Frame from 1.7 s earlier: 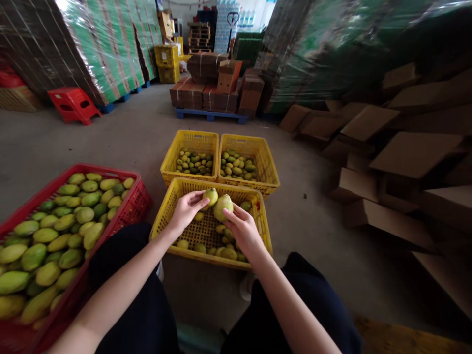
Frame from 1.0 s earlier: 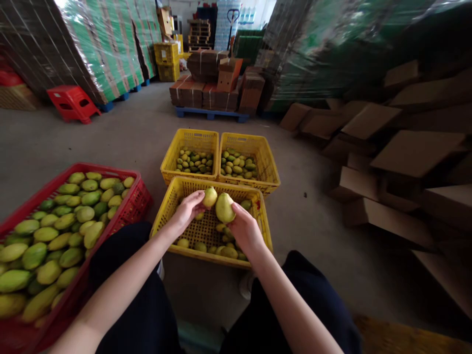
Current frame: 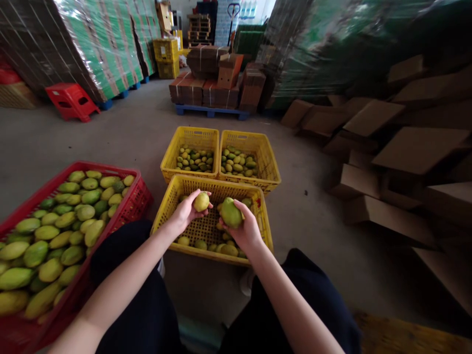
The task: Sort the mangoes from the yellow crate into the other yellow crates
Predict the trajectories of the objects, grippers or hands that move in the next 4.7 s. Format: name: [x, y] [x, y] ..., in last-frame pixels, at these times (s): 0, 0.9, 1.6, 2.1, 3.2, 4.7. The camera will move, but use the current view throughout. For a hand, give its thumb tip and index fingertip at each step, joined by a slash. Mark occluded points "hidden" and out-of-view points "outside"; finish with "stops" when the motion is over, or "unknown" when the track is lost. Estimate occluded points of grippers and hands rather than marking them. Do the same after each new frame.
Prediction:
small yellow mango: [201, 202] [208, 194] [213, 200] [214, 199] [214, 200] [199, 203]
green-yellow mango: [231, 212] hidden [231, 204] [231, 203] [231, 203] [226, 212]
left hand: [201, 190]/[211, 195] [213, 196]/[208, 191] [219, 210]/[217, 189] [219, 209]/[211, 195] [219, 210]/[214, 193] [198, 190]/[205, 195]

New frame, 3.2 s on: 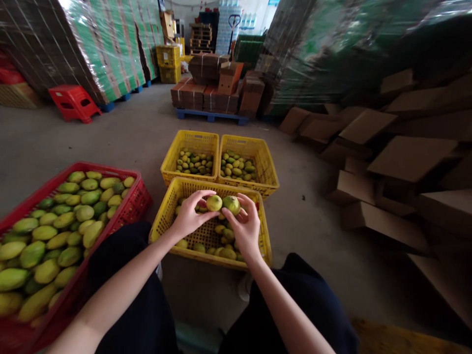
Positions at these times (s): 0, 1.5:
small yellow mango: [214, 203] [199, 205]
green-yellow mango: [231, 206] [226, 214]
left hand: [219, 212]/[214, 195] [198, 192]/[205, 197]
right hand: [225, 209]/[235, 196] [224, 204]/[223, 205]

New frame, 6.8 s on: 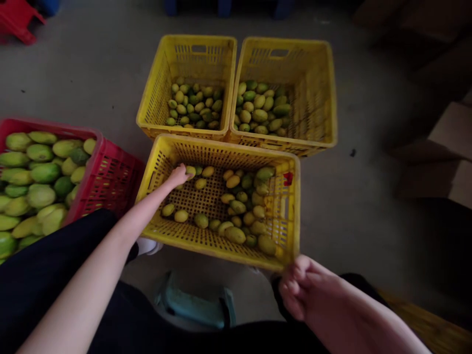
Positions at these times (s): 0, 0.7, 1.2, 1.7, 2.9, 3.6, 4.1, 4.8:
large golden mango: hidden [292, 307] [301, 301] [291, 263] [279, 336] [279, 334] [239, 283] [268, 313]
small yellow mango: hidden hidden [175, 194] [185, 194] [189, 235] [198, 244] [200, 219] [191, 237]
left hand: [192, 175]/[188, 170] [195, 197]/[194, 195] [189, 206]/[184, 203] [189, 201]/[184, 194] [194, 293]/[184, 226] [205, 306]/[200, 246] [190, 206]/[207, 219] [164, 288]/[178, 219]
right hand: [299, 273]/[302, 277] [292, 273]/[276, 260] [298, 265]/[279, 253] [295, 238]/[284, 232] unknown

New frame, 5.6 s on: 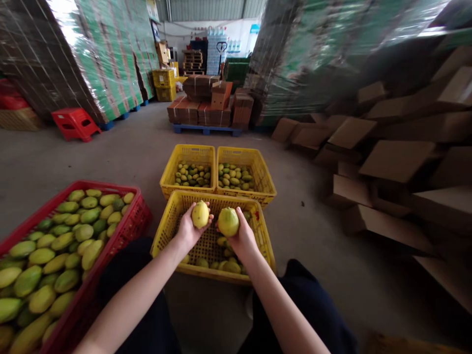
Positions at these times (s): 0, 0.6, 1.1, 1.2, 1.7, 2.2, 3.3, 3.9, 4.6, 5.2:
large golden mango: [228, 221] [228, 220] [224, 225] [226, 222] [228, 219] [231, 237] [234, 213] [230, 203] [234, 211] [227, 210]
small yellow mango: [200, 214] [196, 212] [194, 214] [193, 213] [199, 211] [200, 230] [199, 206] [198, 203] [193, 207] [196, 206]
left hand: [196, 203]/[206, 203] [193, 198]/[199, 202] [186, 201]/[193, 203] [187, 199]/[192, 202] [194, 197]/[202, 196] [206, 214]/[209, 230] [191, 202]/[209, 205] [192, 200]/[199, 194] [188, 198]/[194, 199] [191, 197]/[197, 201]
right hand: [233, 206]/[228, 210] [234, 206]/[228, 210] [232, 207]/[222, 213] [229, 207]/[225, 211] [237, 201]/[227, 202] [233, 219]/[226, 228] [242, 207]/[227, 207] [239, 204]/[236, 202] [236, 205]/[239, 204] [236, 208]/[232, 205]

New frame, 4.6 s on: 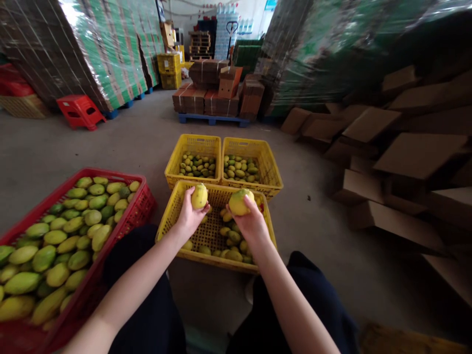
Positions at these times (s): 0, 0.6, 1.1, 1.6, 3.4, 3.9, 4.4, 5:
large golden mango: [241, 202] [233, 201] [238, 204] [229, 205] [219, 281] [256, 162] stops
yellow-green mango: hidden hidden hidden hidden hidden hidden [248, 218] [241, 204]
left hand: [194, 188]/[200, 189] [197, 187]/[203, 191] [201, 188]/[206, 192] [203, 190]/[210, 192] [181, 232]/[180, 225] [172, 233]/[170, 226] [175, 239]/[174, 231] [187, 234]/[187, 233]
right hand: [243, 195]/[246, 195] [242, 198]/[239, 195] [243, 197]/[239, 197] [238, 200]/[232, 197] [209, 276]/[212, 283] [256, 192]/[248, 195] [240, 221]/[243, 218] [239, 205]/[243, 201]

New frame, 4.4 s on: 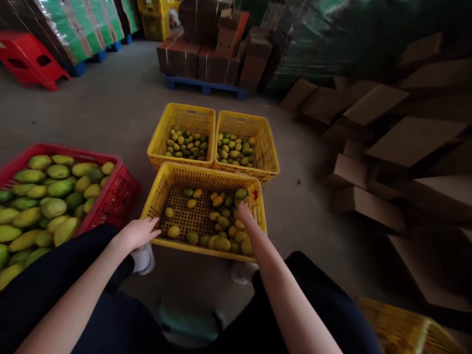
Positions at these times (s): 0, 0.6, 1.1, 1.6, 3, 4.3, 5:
yellow-green mango: [240, 204] [234, 191] [376, 178] [378, 177] [246, 191] [228, 198] [212, 197]
pale green mango: [241, 194] [241, 194] [241, 194] [239, 195] [212, 194] [196, 195] [196, 201]
left hand: [158, 230]/[158, 220] [173, 223]/[173, 222] [238, 206]/[232, 199] [244, 193]/[240, 194] [214, 208]/[212, 179] [196, 181]/[205, 184] [195, 186]/[205, 184]
right hand: [231, 206]/[234, 203] [232, 193]/[237, 188] [382, 170]/[378, 171] [386, 168]/[373, 171] [240, 199]/[251, 181] [230, 194]/[236, 192] [197, 207]/[203, 189]

